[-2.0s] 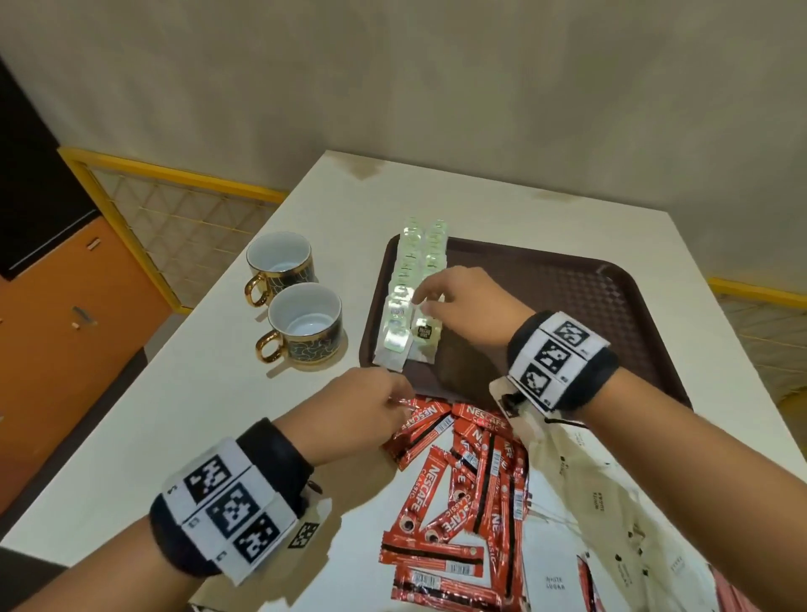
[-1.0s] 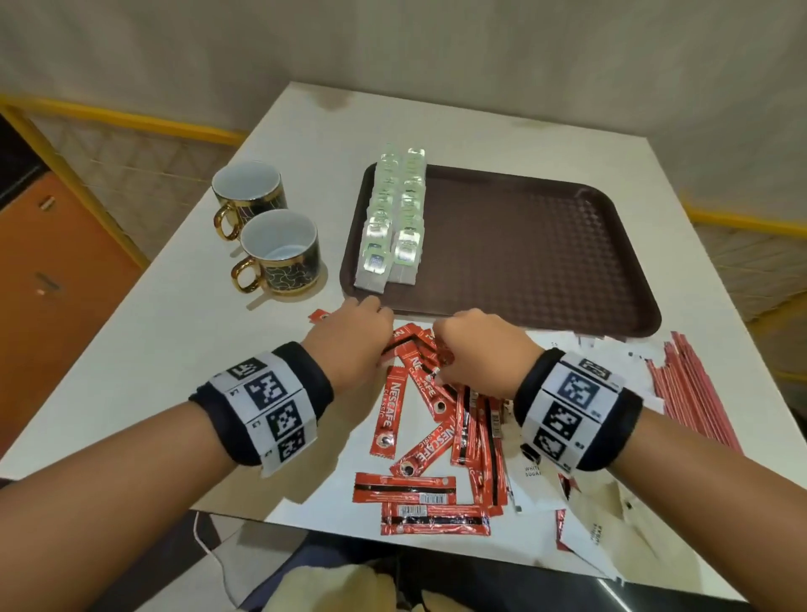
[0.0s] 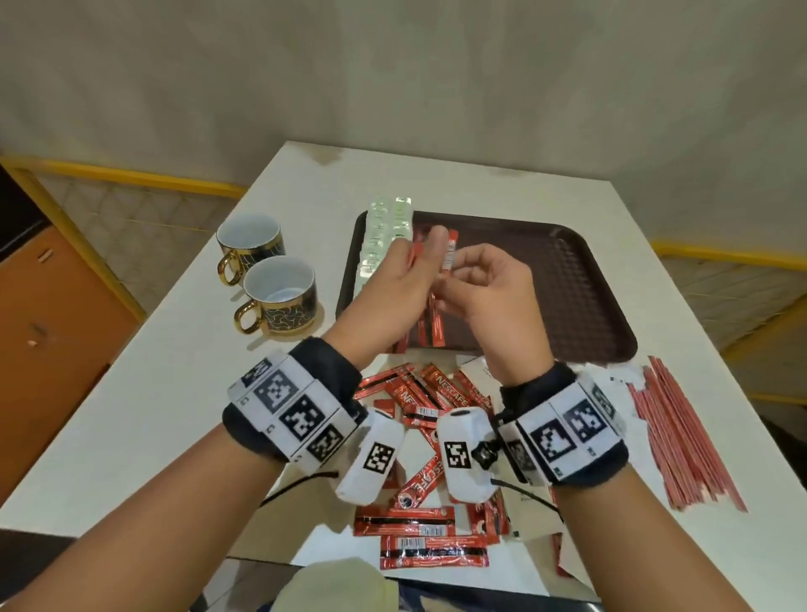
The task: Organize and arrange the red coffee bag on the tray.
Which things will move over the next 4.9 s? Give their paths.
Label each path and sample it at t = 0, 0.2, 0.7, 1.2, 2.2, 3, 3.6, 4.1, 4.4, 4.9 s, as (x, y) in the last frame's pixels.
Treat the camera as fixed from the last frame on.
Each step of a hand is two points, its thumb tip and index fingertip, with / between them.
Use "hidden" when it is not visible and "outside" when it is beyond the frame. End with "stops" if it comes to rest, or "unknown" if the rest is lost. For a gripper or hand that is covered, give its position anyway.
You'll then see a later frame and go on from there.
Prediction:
bunch of red Nescafe sachets: (429, 290) (416, 294) (373, 296) (341, 310) (405, 307) (369, 327) (330, 305) (335, 315) (394, 321) (386, 311)
left hand: (448, 230)/(452, 255) (448, 252)/(452, 279) (391, 251)/(400, 246) (365, 261)/(372, 275) (439, 270)/(437, 275) (392, 308)/(393, 295) (368, 280)/(362, 263) (378, 275)/(374, 277) (434, 284)/(424, 286) (412, 285)/(415, 281)
right hand: (436, 282)/(441, 269) (439, 298)/(431, 275) (409, 420)/(427, 397) (432, 376)/(434, 371) (441, 301)/(403, 293) (427, 446)/(441, 422) (427, 413)/(430, 393) (438, 356)/(432, 361) (408, 326)/(403, 305) (444, 301)/(422, 280)

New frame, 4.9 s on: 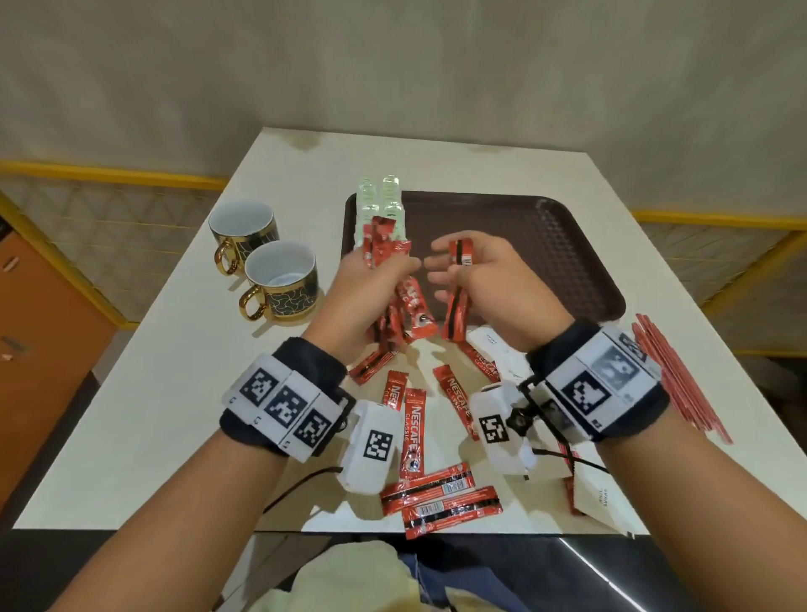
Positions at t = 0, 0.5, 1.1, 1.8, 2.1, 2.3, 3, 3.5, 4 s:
bunch of red Nescafe sachets: (396, 283) (405, 292) (391, 261) (400, 262) (392, 259) (401, 252) (396, 249) (375, 248) (394, 255)
pair of red Nescafe sachets: hidden hidden hidden (434, 230) (460, 218) (433, 225) (423, 222) (453, 197) (460, 220)
left hand: (419, 256)/(420, 253) (442, 263)/(438, 262) (420, 216)/(437, 216) (429, 230)/(432, 236) (421, 226)/(418, 227) (433, 215)/(428, 223) (419, 233)/(418, 224) (412, 227)/(403, 213) (423, 231)/(421, 221)
right hand: (450, 270)/(427, 251) (475, 180)/(424, 227) (358, 317)/(414, 183) (435, 248)/(434, 246) (454, 248)/(466, 236) (440, 262)/(452, 251) (435, 236)/(424, 233) (468, 194)/(466, 189) (466, 214)/(463, 204)

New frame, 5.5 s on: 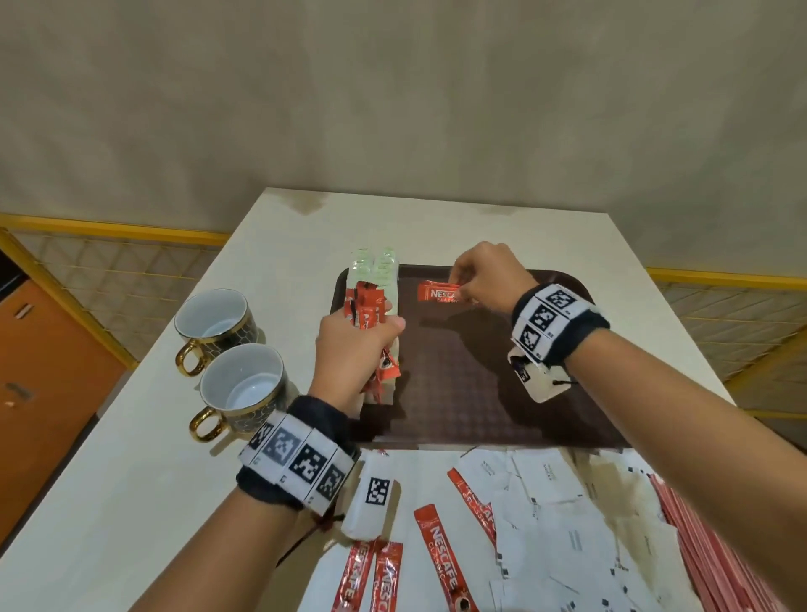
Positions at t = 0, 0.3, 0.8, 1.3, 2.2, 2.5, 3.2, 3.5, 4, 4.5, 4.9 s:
bunch of red Nescafe sachets: (373, 336) (376, 340) (387, 342) (376, 345) (366, 363) (365, 357) (360, 350) (361, 354) (384, 341) (382, 353) (372, 356)
pair of red Nescafe sachets: (449, 293) (428, 270) (425, 273) (429, 276) stops
pair of red Nescafe sachets: hidden hidden hidden hidden hidden hidden hidden hidden hidden (409, 323) (422, 346)
left hand: (402, 317)/(397, 303) (404, 324)/(399, 310) (416, 325)/(411, 320) (399, 303)/(396, 308) (385, 316)/(382, 321) (381, 313)/(380, 313) (380, 310)/(380, 313) (381, 313)/(381, 317) (397, 300)/(410, 308) (412, 314)/(416, 314) (409, 319)/(402, 310)
right hand: (458, 297)/(452, 292) (444, 271)/(432, 269) (436, 270)/(432, 260) (446, 253)/(438, 245) (446, 296)/(439, 291) (446, 281)/(440, 279) (439, 280)/(437, 270) (438, 281)/(438, 269) (395, 310)/(412, 326) (426, 349)/(428, 354) (423, 362)/(422, 363)

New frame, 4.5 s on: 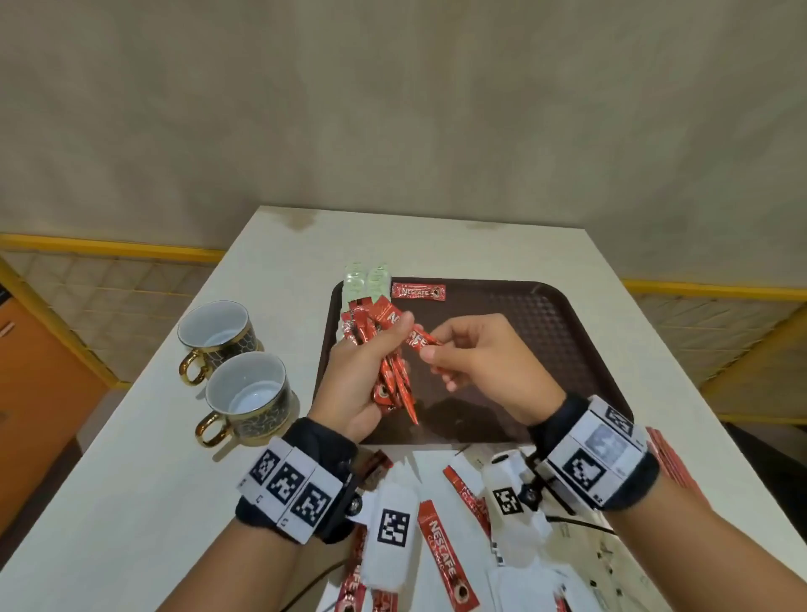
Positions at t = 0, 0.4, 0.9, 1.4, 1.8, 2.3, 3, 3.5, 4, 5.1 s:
bunch of red Nescafe sachets: (381, 356) (372, 359) (360, 350) (291, 335) (369, 384) (376, 400) (384, 400) (374, 391) (355, 372) (354, 362)
pair of red Nescafe sachets: (406, 327) (419, 348) (407, 359) (427, 368) (445, 353) (445, 342) (453, 360) (440, 367) (437, 322) (418, 296)
left hand: (409, 318)/(412, 320) (405, 323)/(398, 317) (363, 305)/(370, 303) (304, 289)/(309, 297) (409, 363)/(405, 359) (404, 360)/(406, 356) (428, 374)/(421, 362) (418, 371)/(410, 361) (396, 370)/(391, 355) (380, 319)/(380, 320)
right hand: (422, 351)/(424, 355) (420, 362)/(419, 363) (419, 371)/(408, 390) (447, 381)/(445, 401) (461, 344)/(463, 360) (467, 330)/(468, 318) (458, 350)/(464, 329) (466, 351)/(464, 340) (445, 324)/(436, 318) (435, 275)/(429, 273)

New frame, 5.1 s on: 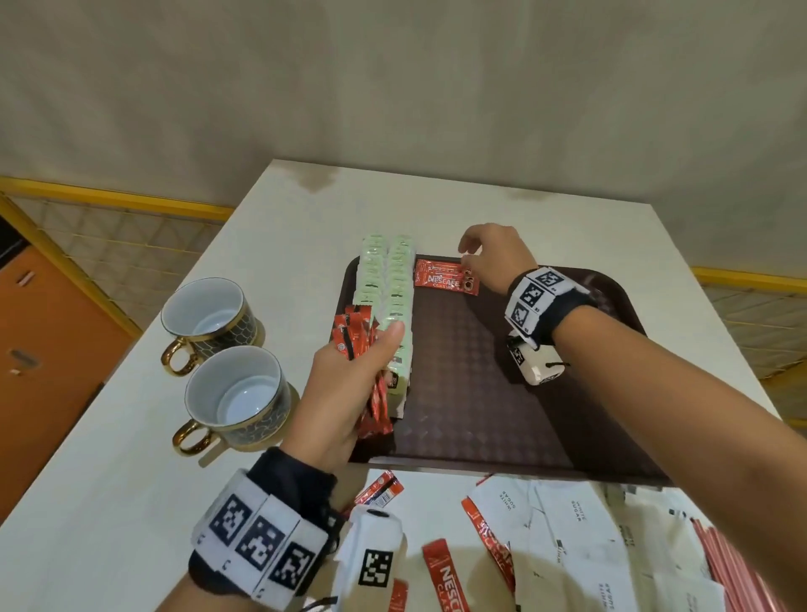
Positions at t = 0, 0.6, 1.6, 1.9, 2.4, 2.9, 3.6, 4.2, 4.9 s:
bunch of red Nescafe sachets: (363, 371) (426, 402) (402, 409) (397, 400) (403, 406) (394, 412) (408, 438) (367, 395) (357, 422)
red Nescafe sachet: hidden (455, 394) (443, 380) (453, 355) (499, 351) (500, 376) (457, 405) (470, 403) (514, 332)
red Nescafe sachet: hidden hidden hidden hidden hidden hidden hidden (422, 407) (439, 383)
left hand: (398, 321)/(398, 319) (458, 369)/(470, 347) (439, 370)/(458, 368) (450, 369)/(454, 351) (460, 376)/(457, 367) (397, 331)/(419, 370) (371, 322)/(457, 365) (423, 363)/(416, 349) (407, 383)/(406, 373)
right hand: (468, 257)/(461, 253) (442, 333)/(447, 345) (451, 335)/(462, 355) (475, 330)/(470, 320) (502, 340)/(488, 326) (481, 388)/(462, 382) (418, 434)/(420, 422) (441, 421)/(444, 437) (513, 336)/(508, 353)

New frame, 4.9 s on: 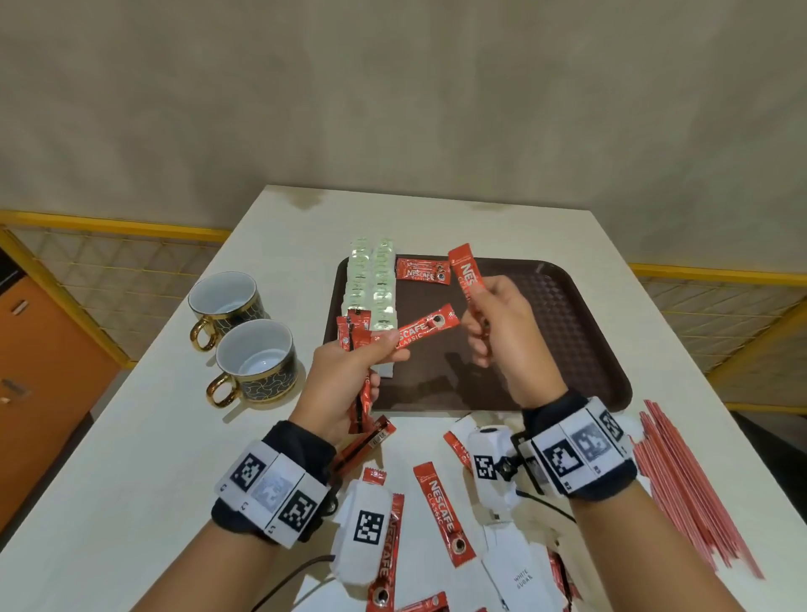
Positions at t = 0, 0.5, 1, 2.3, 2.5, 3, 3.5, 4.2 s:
bunch of red Nescafe sachets: (357, 363) (365, 355) (359, 349) (391, 362) (384, 354) (377, 318) (354, 318) (352, 322)
red Nescafe sachet: (470, 283) (429, 340) (433, 348) (440, 326) (440, 323) (427, 305) (413, 276) (417, 276)
red Nescafe sachet: (419, 329) (394, 338) (439, 338) (443, 327) (442, 324) (427, 307) (413, 277) (417, 274)
left hand: (394, 328)/(393, 327) (396, 318)/(397, 320) (402, 317)/(396, 322) (428, 342)/(424, 345) (416, 335)/(418, 335) (403, 305)/(405, 302) (382, 307)/(384, 317) (382, 300)/(383, 306)
right hand: (470, 286)/(467, 298) (436, 340)/(436, 344) (435, 343)/(441, 327) (447, 300)/(445, 299) (452, 303)/(451, 304) (430, 312)/(425, 305) (424, 274)/(420, 267) (431, 273)/(424, 267)

